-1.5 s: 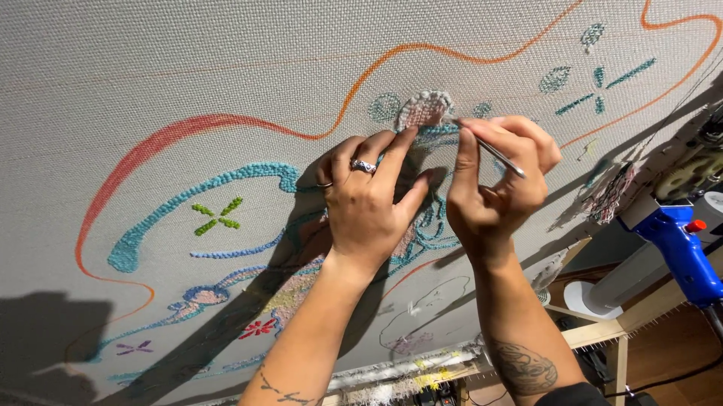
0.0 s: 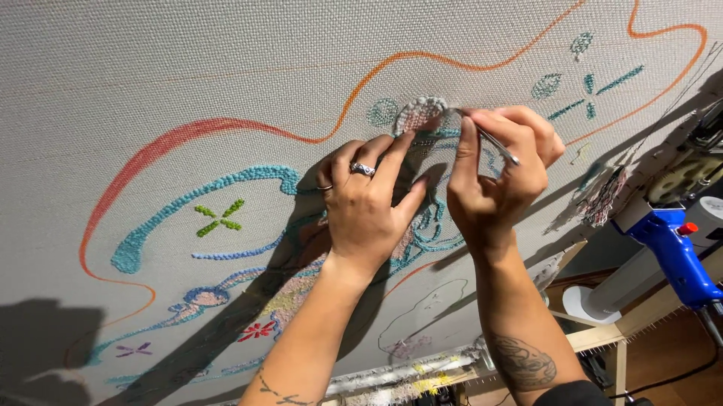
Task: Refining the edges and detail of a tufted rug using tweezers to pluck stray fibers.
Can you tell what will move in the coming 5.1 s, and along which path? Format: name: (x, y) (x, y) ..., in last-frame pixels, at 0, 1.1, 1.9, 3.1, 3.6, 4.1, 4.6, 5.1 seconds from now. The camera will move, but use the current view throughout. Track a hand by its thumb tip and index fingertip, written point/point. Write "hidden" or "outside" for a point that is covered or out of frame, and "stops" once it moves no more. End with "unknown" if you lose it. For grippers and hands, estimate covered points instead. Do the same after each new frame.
metal tweezers: (486, 136) (469, 133) (476, 131) (495, 139) (466, 129) (470, 132) (470, 132) (478, 154)
left hand: (424, 181)/(410, 135) (423, 182)/(406, 139) (421, 181)/(402, 138) (422, 182)/(402, 142) (420, 187)/(401, 150) (419, 187)/(399, 152) (420, 187)/(400, 154) (427, 190)/(406, 138)
right hand: (463, 122)/(471, 118) (447, 124)/(458, 114) (454, 117)/(462, 110) (470, 116)/(480, 115) (442, 117)/(449, 109) (443, 122)/(455, 110) (444, 121)/(454, 111) (443, 160)/(449, 144)

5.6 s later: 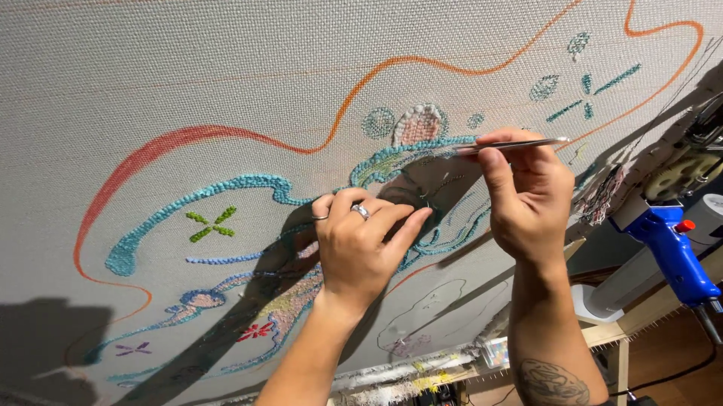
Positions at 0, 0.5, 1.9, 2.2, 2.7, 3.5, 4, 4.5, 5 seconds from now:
metal tweezers: (515, 144) (496, 144) (515, 180) (476, 141) (467, 141) (462, 131) (484, 142) (474, 137) (469, 133)
left hand: (426, 211)/(412, 211) (435, 205)/(425, 186) (411, 237)/(393, 216) (386, 216)/(341, 180) (389, 222)/(344, 177) (392, 226)/(346, 176) stops
right hand: (480, 151)/(475, 141) (466, 142)/(475, 135) (490, 181)/(510, 170) (449, 132)/(464, 127) (450, 125)/(454, 126) (445, 120)/(446, 116) (456, 127)/(470, 122) (456, 124)/(461, 118) (451, 126)/(455, 116)

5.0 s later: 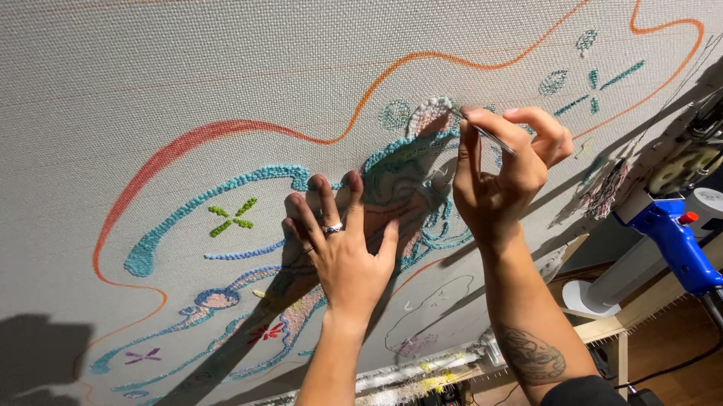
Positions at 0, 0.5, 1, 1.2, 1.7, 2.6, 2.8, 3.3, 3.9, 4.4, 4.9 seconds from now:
metal tweezers: (482, 131) (495, 137) (510, 143) (489, 137) (495, 137) (482, 132) (478, 129) (499, 131) (525, 138) (494, 124) (501, 132)
left hand: (395, 225)/(356, 175) (395, 226)/(356, 177) (395, 228)/(356, 178) (393, 229)/(356, 177) (392, 227)/(354, 177) (394, 226)/(354, 179) (411, 221)/(373, 178) (439, 155)/(419, 95) (435, 142)/(421, 83) (436, 140)/(423, 80) (439, 102)/(438, 87)
right hand: (464, 124)/(469, 114) (475, 130)/(482, 121) (487, 132)/(493, 125) (465, 129)/(472, 120) (470, 129)/(479, 116) (458, 126)/(468, 111) (458, 121)/(462, 112) (475, 122)/(482, 110) (489, 125)/(504, 119) (465, 118)/(468, 106) (471, 129)/(477, 114)

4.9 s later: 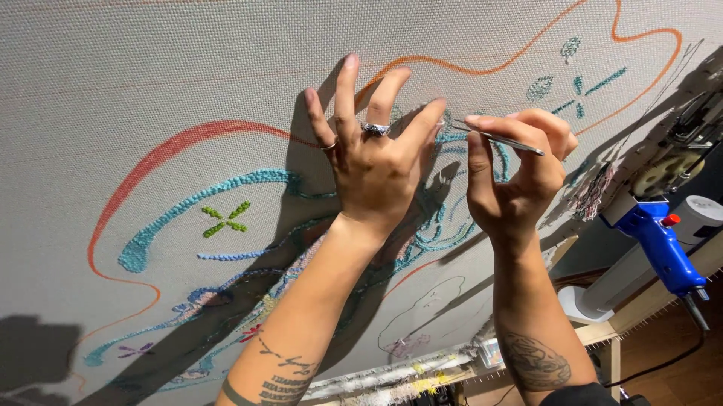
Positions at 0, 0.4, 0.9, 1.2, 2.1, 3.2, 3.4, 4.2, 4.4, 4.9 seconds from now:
metal tweezers: (498, 139) (483, 136) (525, 146) (477, 122) (465, 123) (466, 125) (468, 129) (498, 137) (467, 125) (483, 132)
left hand: (439, 110)/(439, 96) (419, 118)/(411, 116) (431, 135)/(417, 98) (421, 137)/(416, 87) (419, 137)/(415, 83) (417, 141)/(412, 85) stops
right hand: (470, 136)/(476, 122) (452, 131)/(457, 118) (495, 128)/(507, 127) (448, 119)/(455, 102) (445, 112)/(447, 107) (440, 124)/(446, 108) (445, 126)/(449, 112) (475, 128)/(477, 116) (443, 122)/(448, 108) (462, 126)/(460, 113)

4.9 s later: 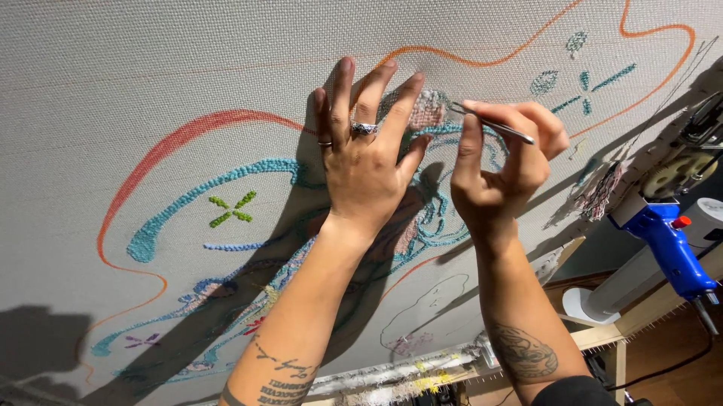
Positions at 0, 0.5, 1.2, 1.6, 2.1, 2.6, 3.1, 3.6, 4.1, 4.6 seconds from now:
metal tweezers: (493, 124) (478, 131) (476, 130) (465, 129) (519, 150) (471, 136) (464, 132) (464, 130) (475, 137) (470, 133)
right hand: (471, 118)/(470, 105) (456, 130)/(459, 113) (454, 129)/(459, 113) (443, 124)/(451, 113) (500, 128)/(506, 129) (447, 136)/(451, 121) (445, 127)/(448, 114) stops

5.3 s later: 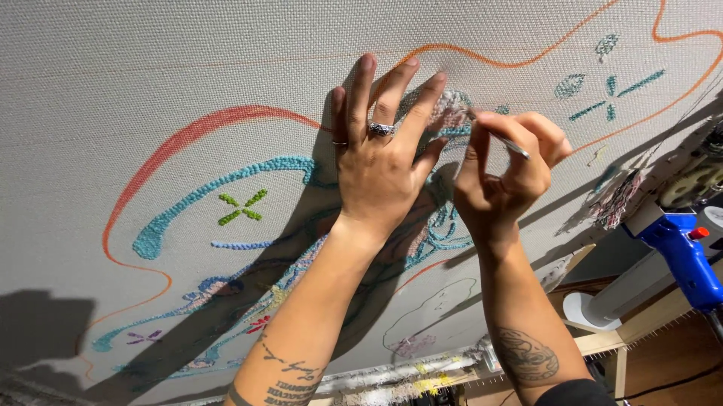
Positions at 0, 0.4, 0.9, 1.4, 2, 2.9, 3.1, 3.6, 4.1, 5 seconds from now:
metal tweezers: (498, 136) (487, 131) (506, 140) (527, 143) (515, 142) (495, 154) (499, 138) (508, 162) (516, 144) (506, 146)
left hand: (442, 137)/(441, 79) (436, 135)/(441, 78) (449, 132)/(440, 79) (447, 135)/(441, 79) (441, 135)/(440, 78) (450, 130)/(440, 78) (439, 134)/(442, 79) (447, 135)/(441, 80) (423, 163)/(450, 108) (449, 155)/(449, 147)
right hand: (471, 137)/(477, 117) (461, 125)/(468, 111) (478, 130)/(484, 119) (506, 123)/(506, 125) (492, 127)/(493, 121) (470, 140)/(477, 138) (471, 125)/(482, 115) (477, 150)/(487, 144) (485, 159)/(497, 129) (480, 142)/(495, 127)

